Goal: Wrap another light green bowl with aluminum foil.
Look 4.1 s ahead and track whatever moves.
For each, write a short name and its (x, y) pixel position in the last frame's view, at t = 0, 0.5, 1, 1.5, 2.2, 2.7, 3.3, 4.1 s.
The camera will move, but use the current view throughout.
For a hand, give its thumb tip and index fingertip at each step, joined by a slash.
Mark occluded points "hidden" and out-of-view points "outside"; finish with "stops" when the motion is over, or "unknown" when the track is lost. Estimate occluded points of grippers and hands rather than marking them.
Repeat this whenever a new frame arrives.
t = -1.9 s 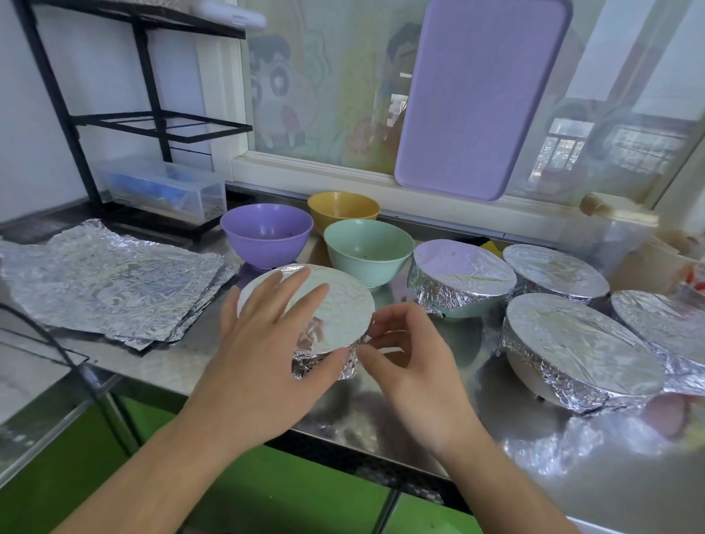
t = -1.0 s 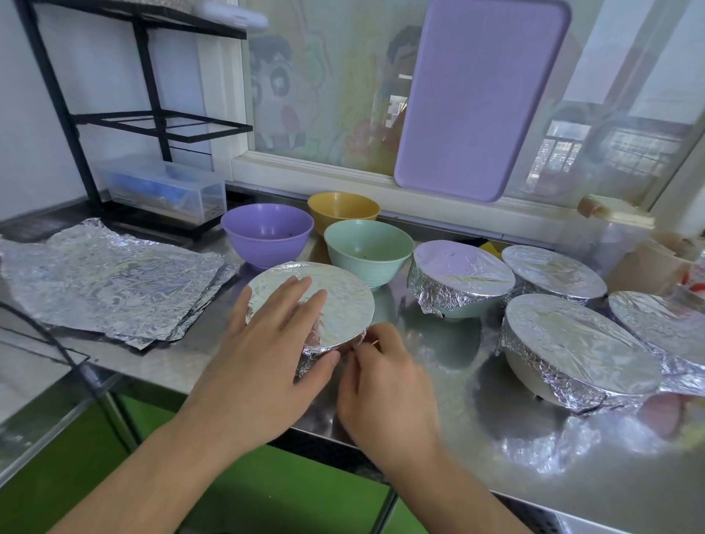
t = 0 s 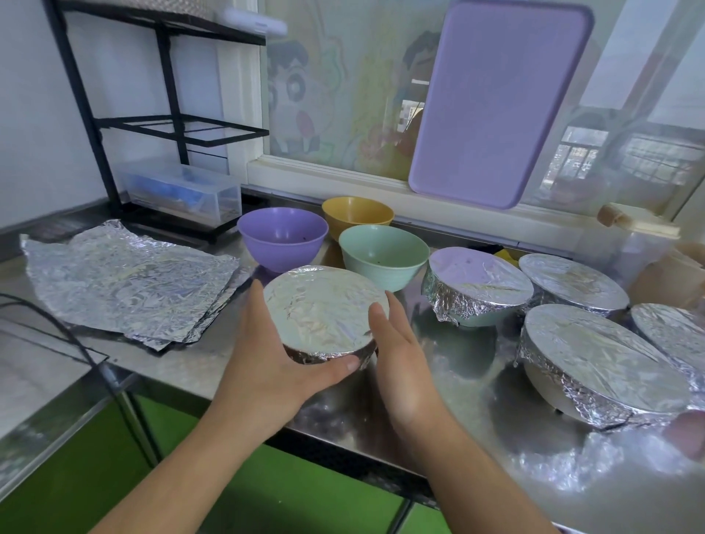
foil-covered white bowl: (324, 318) (335, 323) (335, 324) (334, 322) (335, 322) (263, 296) (245, 286) (268, 282)
left hand: (359, 368)/(298, 286) (349, 384)/(308, 291) (325, 323)/(291, 264) (370, 362)/(276, 271) (365, 396)/(308, 306) (285, 350)/(233, 277) (263, 334)/(204, 265) (278, 272)/(273, 237)
right hand: (371, 308)/(360, 290) (387, 278)/(367, 279) (389, 276)/(374, 263) (389, 288)/(394, 314) (374, 306)/(371, 289) (292, 286)/(306, 274) (302, 272)/(305, 273) (399, 294)/(379, 300)

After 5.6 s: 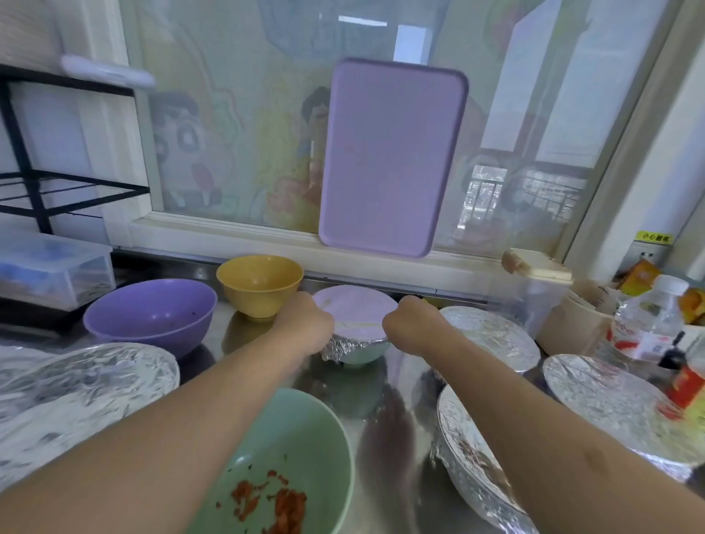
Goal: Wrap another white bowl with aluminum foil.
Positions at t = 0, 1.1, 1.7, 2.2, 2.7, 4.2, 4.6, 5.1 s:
foil-covered white bowl: (72, 413) (72, 413) (112, 343) (367, 345) (384, 347) stops
foil-covered light green bowl: (355, 323) (353, 292) stops
left hand: (314, 325)/(310, 317) (31, 343)/(56, 337) (31, 309)/(49, 333) (330, 307)/(335, 314) (333, 318)/(326, 340) unknown
right hand: (415, 335)/(410, 327) (181, 355)/(181, 364) (202, 302)/(199, 313) (415, 319)/(419, 336) (444, 321)/(453, 334) outside outside (37, 435)/(45, 446)

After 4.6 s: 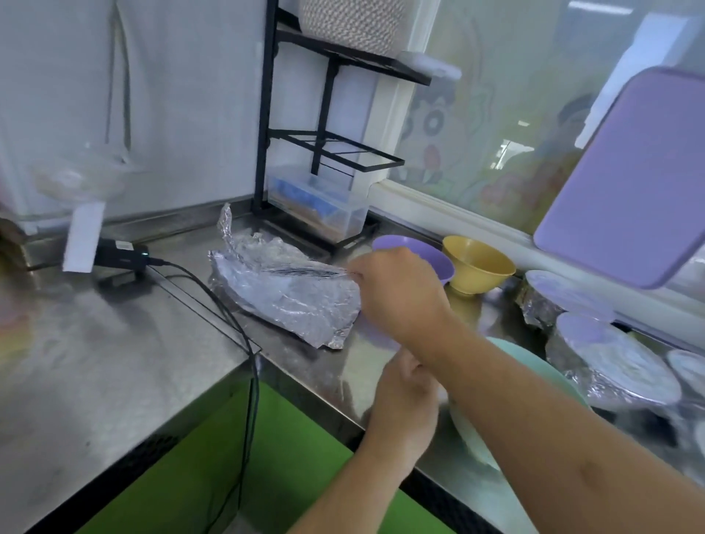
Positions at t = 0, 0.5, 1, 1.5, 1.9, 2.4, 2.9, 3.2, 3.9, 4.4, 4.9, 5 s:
aluminum foil sheet: (289, 270) (423, 312) outside outside outside (664, 450) (619, 433) (604, 433) (654, 455) (701, 475) (683, 453) (671, 447)
right hand: (378, 288)/(370, 289) (457, 321)/(444, 329) (643, 369)/(646, 371) (638, 433)/(631, 448) (639, 459)/(627, 467) (545, 371)/(534, 336) (524, 365)/(506, 363) (514, 357)/(489, 333) (545, 381)/(531, 362) (542, 391)/(520, 368) (515, 354)/(481, 322) (511, 349)/(480, 321)

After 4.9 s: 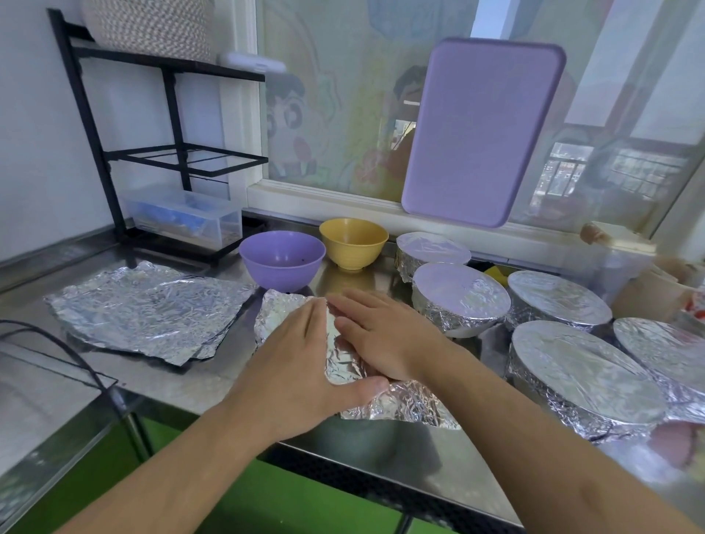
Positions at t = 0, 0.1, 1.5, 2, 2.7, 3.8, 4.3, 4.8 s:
aluminum foil sheet: (344, 355) (344, 354) (362, 355) (359, 357) (359, 349) (357, 348) stops
left hand: (384, 378)/(328, 286) (382, 379)/(339, 296) (354, 303)/(349, 302) (345, 308)/(340, 319) (377, 331)/(351, 306) (359, 321)/(335, 292) (373, 340)/(348, 287) (354, 321)/(335, 307)
right hand: (339, 313)/(326, 292) (339, 309)/(326, 292) (368, 304)/(353, 288) (367, 322)/(366, 310) (374, 330)/(373, 304) (370, 323)/(383, 300) (379, 334)/(387, 334) (365, 305)/(380, 301)

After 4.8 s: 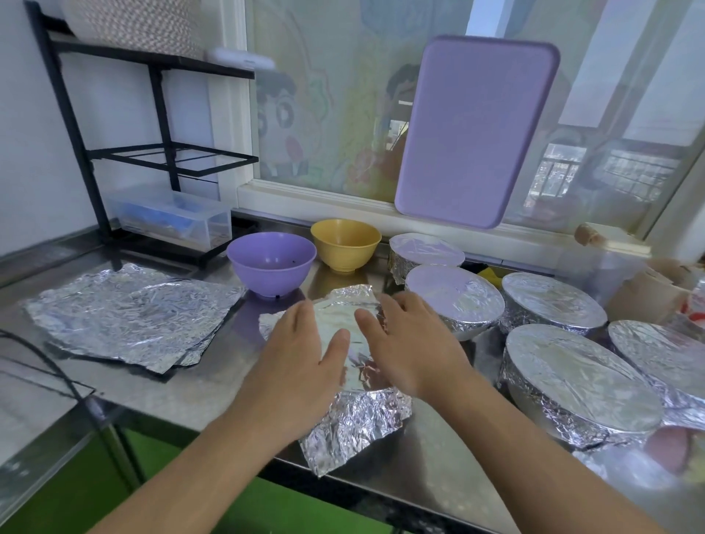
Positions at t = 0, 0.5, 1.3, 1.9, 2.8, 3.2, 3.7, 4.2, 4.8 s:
light green bowl with red food bits: (339, 358) (343, 359) (345, 356) (342, 359) (334, 362) (337, 361) (330, 357) (327, 355) (316, 346)
aluminum foil sheet: (343, 355) (342, 351) (345, 345) (342, 348) (334, 352) (336, 350) (330, 346) (326, 344) (316, 335)
left hand: (343, 327)/(324, 312) (337, 323)/(310, 293) (375, 415)/(328, 297) (368, 411)/(325, 305) (332, 425)/(284, 306) (332, 427)/(288, 301) (307, 412)/(279, 295) (341, 404)/(284, 300) (330, 382)/(295, 312)
right hand: (355, 310)/(371, 305) (362, 320)/(367, 309) (350, 403)/(382, 298) (341, 402)/(376, 303) (368, 415)/(403, 304) (359, 426)/(381, 309) (385, 332)/(380, 316) (367, 314)/(353, 304) (350, 320)/(361, 293)

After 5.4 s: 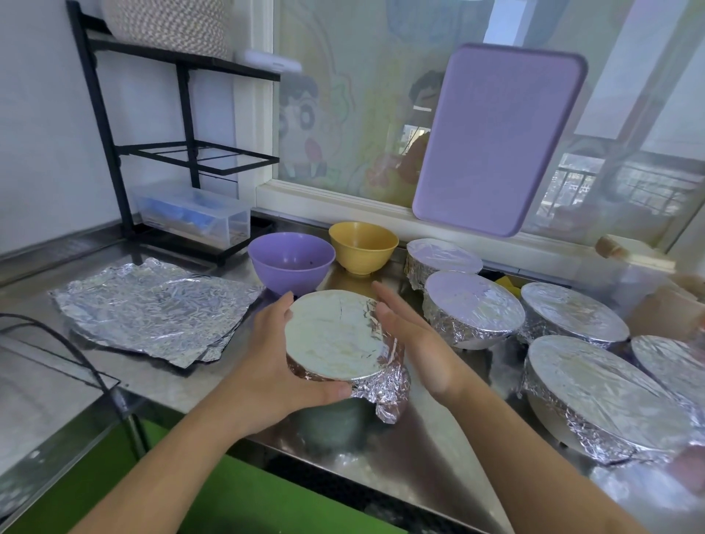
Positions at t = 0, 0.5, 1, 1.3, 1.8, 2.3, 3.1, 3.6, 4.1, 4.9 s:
left hand: (352, 398)/(298, 290) (337, 387)/(311, 299) (347, 396)/(318, 306) (350, 399)/(303, 287) (344, 389)/(306, 293) (358, 392)/(319, 306) (354, 400)/(301, 278) (349, 399)/(304, 289) (341, 408)/(325, 316) (315, 280)/(335, 291)
right hand: (375, 307)/(374, 281) (360, 393)/(369, 310) (355, 390)/(368, 310) (357, 299)/(362, 268) (359, 321)/(352, 306) (355, 397)/(375, 306) (370, 284)/(355, 277) (367, 286)/(351, 289) (378, 300)/(352, 309) (388, 311)/(367, 302)

